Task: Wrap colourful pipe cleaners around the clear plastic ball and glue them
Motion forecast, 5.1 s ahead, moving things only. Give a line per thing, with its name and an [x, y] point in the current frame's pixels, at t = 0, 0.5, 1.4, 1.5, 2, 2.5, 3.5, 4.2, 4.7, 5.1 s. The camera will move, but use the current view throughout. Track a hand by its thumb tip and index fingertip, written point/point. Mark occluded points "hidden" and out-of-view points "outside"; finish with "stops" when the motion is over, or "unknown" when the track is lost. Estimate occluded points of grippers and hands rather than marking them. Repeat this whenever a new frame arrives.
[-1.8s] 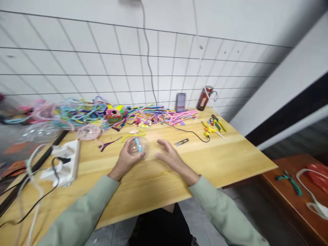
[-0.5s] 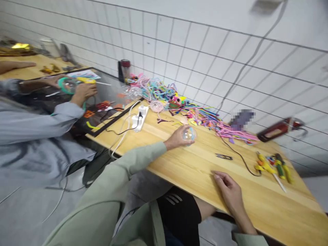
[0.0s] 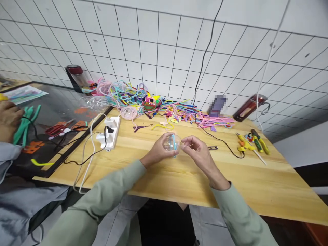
yellow hot glue gun: [247, 145] [247, 145] [247, 145] [247, 145] [247, 145] [247, 145] [245, 144] [257, 134] [205, 133] [194, 142]
left hand: [178, 153]/[174, 135] [177, 153]/[174, 136] [177, 152]/[174, 134] [177, 152]/[174, 134] [177, 154]/[174, 135] [176, 151]/[173, 134] [172, 148]/[170, 134] [175, 152]/[173, 135] [172, 150]/[170, 132] [172, 149]/[170, 132]
right hand: [179, 145]/[181, 143] [170, 140]/[176, 140] [174, 142]/[172, 138] [174, 142]/[171, 138] [174, 144]/[172, 140] [175, 144]/[171, 139] [241, 149]/[240, 148] [246, 133]/[248, 141] [196, 138]/[198, 142] [188, 146]/[187, 147]

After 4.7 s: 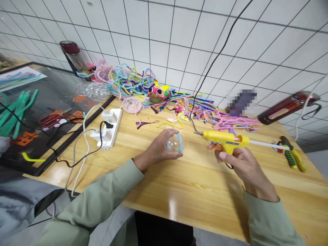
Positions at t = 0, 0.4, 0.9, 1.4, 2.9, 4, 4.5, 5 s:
yellow hot glue gun: [225, 140] [209, 149] [210, 148] [209, 148] [209, 148] [209, 148] [210, 148] [207, 149]
right hand: [215, 149]/[215, 151] [203, 159]/[199, 155] [204, 157]/[199, 153] [202, 157]/[195, 152] [202, 154]/[193, 153] [202, 153]/[196, 157] [202, 153]/[203, 162] [202, 154]/[204, 163]

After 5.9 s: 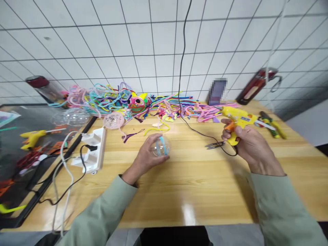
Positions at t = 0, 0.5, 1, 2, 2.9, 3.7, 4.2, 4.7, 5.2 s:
clear plastic ball with blue trim: [160, 148] [162, 147] [164, 149] [162, 148] [162, 152] [166, 152] [169, 153] stops
yellow hot glue gun: [238, 118] [263, 134] [249, 135] [243, 142] stops
left hand: [168, 155]/[162, 135] [168, 154]/[163, 135] [170, 156]/[165, 137] [169, 156]/[164, 136] [167, 157]/[163, 140] [171, 160]/[166, 141] [175, 163]/[170, 140] [174, 161]/[170, 140] [173, 160]/[170, 139]
right hand: [231, 126]/[227, 127] [250, 136]/[251, 138] [247, 138]/[256, 141] [207, 180]/[207, 180] [275, 124]/[275, 125] [204, 116]/[200, 119] [174, 109]/[173, 113] [211, 117]/[208, 118] [211, 114]/[208, 116]

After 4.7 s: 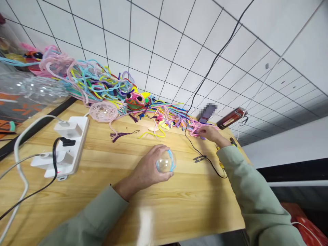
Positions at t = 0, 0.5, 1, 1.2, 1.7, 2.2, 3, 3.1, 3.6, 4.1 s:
pink pipe cleaner: hidden hidden [200, 128] [207, 127] [250, 131] [212, 129] [207, 142] [204, 143] [208, 141] [202, 144]
right hand: [200, 134]/[197, 134] [200, 131]/[197, 132] [207, 129]/[203, 128] [217, 126]/[212, 127] [229, 140]/[222, 136] [184, 154]/[184, 153] [181, 156]/[180, 154] [181, 155]/[180, 154] [185, 154]/[186, 151] [189, 153]/[188, 147]

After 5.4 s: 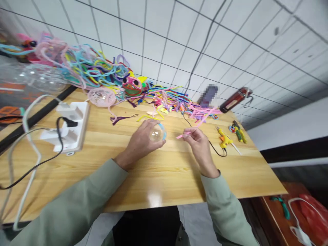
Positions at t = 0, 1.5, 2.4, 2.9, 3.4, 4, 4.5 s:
clear plastic ball with blue trim: [157, 133] [164, 141] [164, 141] [164, 141] [163, 142] stops
small black thread snips: [200, 139] [200, 139] [200, 139] [200, 139] [200, 139] [197, 140] [211, 136]
pink pipe cleaner: [200, 123] [192, 120] [189, 120] [180, 121] [180, 124] [181, 129] [183, 127]
left hand: [163, 139]/[161, 124] [170, 151]/[169, 132] stops
right hand: [182, 135]/[183, 132] [176, 134]/[179, 128] [175, 134]/[176, 127] [174, 133]/[173, 119] [172, 140]/[173, 123] [199, 141]/[194, 139] [210, 131]/[207, 135]

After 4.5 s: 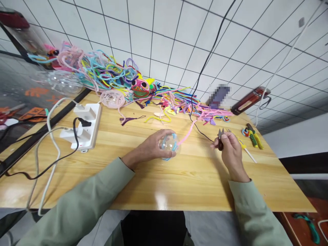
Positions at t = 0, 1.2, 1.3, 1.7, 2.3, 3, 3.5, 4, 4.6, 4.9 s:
small black thread snips: [220, 139] [196, 142] [194, 141] [193, 143] [193, 144] [191, 149] [187, 149] stops
left hand: [175, 155]/[175, 135] [179, 158]/[180, 140] [179, 158]/[180, 139] [179, 161]/[181, 140] [179, 161]/[181, 141] [179, 158]/[180, 142] stops
right hand: [220, 134]/[216, 139] [191, 144]/[191, 143] [190, 142]/[190, 142] [188, 144]/[188, 146] [188, 145]/[188, 146] [189, 150]/[187, 150] [186, 150]/[184, 151] stops

